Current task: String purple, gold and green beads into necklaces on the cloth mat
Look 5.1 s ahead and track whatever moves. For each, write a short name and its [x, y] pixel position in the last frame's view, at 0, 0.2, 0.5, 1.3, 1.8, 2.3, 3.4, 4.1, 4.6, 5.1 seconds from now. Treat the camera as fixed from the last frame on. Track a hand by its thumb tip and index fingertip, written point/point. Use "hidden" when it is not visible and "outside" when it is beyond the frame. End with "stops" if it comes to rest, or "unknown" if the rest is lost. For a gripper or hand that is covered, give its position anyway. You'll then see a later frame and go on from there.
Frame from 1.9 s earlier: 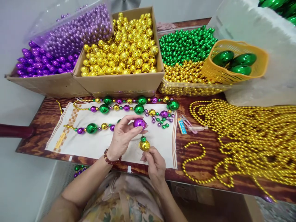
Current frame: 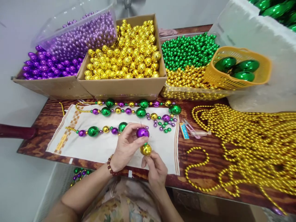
large purple bead: [143, 133] [141, 128] [148, 129] [163, 155] [153, 145] [149, 140] [145, 148] stops
large gold bead: [146, 150] [144, 145] [143, 145] [146, 159] hidden hidden [136, 137] stops
long needle with thread: [145, 144] [143, 138] [146, 137] [189, 144] [206, 147] outside [180, 150] [179, 150] [176, 150] [171, 147]
small gold bead: hidden hidden hidden hidden hidden hidden hidden [200, 104] [175, 122] [177, 136]
left hand: [146, 137]/[144, 126] [140, 127]/[142, 121] [148, 125]/[152, 124] [172, 154]/[170, 158] [160, 151]/[159, 147] [150, 148]/[152, 143] [181, 93]/[179, 94] [204, 99]/[205, 101] [177, 120]/[175, 120] [178, 133]/[176, 131]
right hand: [148, 155]/[145, 161] [146, 151]/[144, 155] [148, 150]/[146, 154] [186, 145]/[182, 147] [202, 150]/[197, 150] outside [182, 162]/[177, 158] [184, 165]/[177, 162] [180, 164]/[175, 160] [174, 157]/[168, 154]

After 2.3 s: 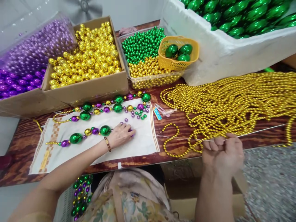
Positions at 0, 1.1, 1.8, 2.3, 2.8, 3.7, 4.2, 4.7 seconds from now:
large purple bead: [131, 131] [129, 139] stops
long needle with thread: [259, 131] [154, 131] [151, 131] [148, 131] [146, 130] [138, 132] [145, 132] [145, 129]
small gold bead: hidden hidden [153, 88] [139, 108] [144, 119] [144, 141] [150, 139] [147, 138]
large green bead: [184, 58] [184, 58] [184, 58] [184, 58] [184, 58] [186, 55] [188, 52] [133, 109]
left hand: [131, 137]/[133, 132] [140, 83]/[141, 84] [154, 84]/[156, 85] [139, 105]/[139, 106] [143, 116]/[144, 115] [203, 49]/[184, 52] [192, 57]/[194, 37] [128, 103]/[131, 102]
right hand: [227, 136]/[230, 137] [157, 139]/[153, 138] [156, 141]/[152, 141] [153, 141]/[149, 140] [148, 137]/[145, 137] [148, 142]/[142, 145] [153, 141]/[147, 144] [148, 142]/[147, 142]

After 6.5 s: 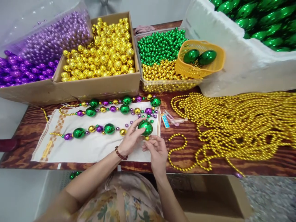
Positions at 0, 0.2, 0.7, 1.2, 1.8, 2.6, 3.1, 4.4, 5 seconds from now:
long needle with thread: [147, 136] [147, 135] [181, 129] [194, 119] outside [210, 130] [169, 141] [165, 134] [166, 129]
large green bead: [146, 128] [147, 129] [157, 140] [154, 137] [152, 140] stops
small lilac bead: hidden hidden hidden hidden hidden hidden [154, 113] [167, 137] [167, 133]
left hand: [146, 129]/[146, 120] [148, 124]/[149, 122] [165, 138]/[165, 139] [164, 133]/[162, 136] [156, 146]/[156, 140] [157, 117]/[156, 117] [154, 111]/[154, 111] [167, 134]/[169, 134] [121, 59]/[116, 64]
right hand: [146, 140]/[150, 138] [146, 142]/[149, 138] [182, 126]/[180, 128] [180, 130]/[181, 129] [256, 160]/[263, 167] [196, 148]/[196, 146] [172, 148]/[169, 145] [166, 141]/[164, 140] [167, 138]/[165, 136]

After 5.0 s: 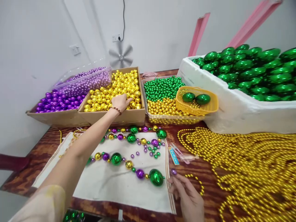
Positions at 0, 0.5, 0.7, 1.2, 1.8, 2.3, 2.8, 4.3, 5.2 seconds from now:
long needle with thread: [172, 167] [171, 169] [169, 169] [163, 169] [162, 165] [169, 167] [178, 167] [163, 164] [166, 156]
small lilac bead: [174, 172] [174, 174] [171, 175] [167, 177] [166, 175] [170, 172] [181, 181] [171, 182] [171, 173]
large gold bead: hidden [136, 115] [147, 131] [151, 138] [156, 141] [169, 159] [179, 172] [166, 172] [169, 166]
small green bead: hidden hidden hidden hidden hidden hidden hidden [152, 143] [167, 157]
left hand: [131, 98]/[126, 100] [137, 116]/[139, 109] [145, 128]/[149, 126] [149, 135]/[151, 135] [156, 141]/[158, 134] [174, 167]/[174, 155] [158, 153]/[156, 153] [152, 142]/[154, 140] [154, 143]/[156, 142]
right hand: [174, 179]/[173, 176] [174, 180]/[173, 178] [173, 182]/[170, 180] [170, 185]/[166, 183] [170, 183]/[165, 182] [171, 180]/[169, 176] [181, 185]/[179, 185] [174, 187]/[172, 192] [171, 177]/[169, 179]

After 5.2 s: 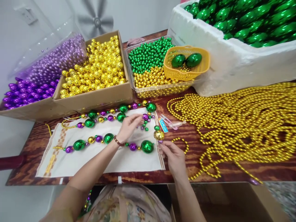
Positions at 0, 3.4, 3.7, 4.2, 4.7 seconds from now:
long needle with thread: [156, 127] [149, 123] [149, 128] [145, 129] [146, 128]
small lilac bead: [160, 141] [155, 136] [156, 142] stops
large gold bead: [159, 135] [153, 131] [154, 136] stops
small green bead: [157, 128] [150, 124] [149, 129] [146, 130] [146, 129]
right hand: [160, 144]/[160, 145] [156, 139]/[156, 142] [158, 144]/[157, 147] [157, 147]/[156, 150] [158, 146]/[157, 150]

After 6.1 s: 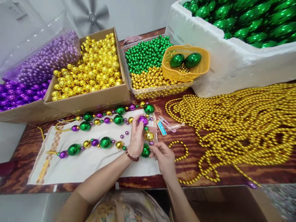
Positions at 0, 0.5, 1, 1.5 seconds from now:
long needle with thread: [147, 131] [169, 123] [179, 123] [182, 122]
small lilac bead: [152, 143] [149, 141] [146, 139] hidden
small green bead: [146, 129] [152, 131] [159, 133] [161, 130]
large purple bead: hidden [161, 126] [167, 129] [169, 128]
right hand: [150, 145]/[151, 149] [170, 124]/[167, 124] [187, 116]/[185, 118] [184, 118]/[182, 119]

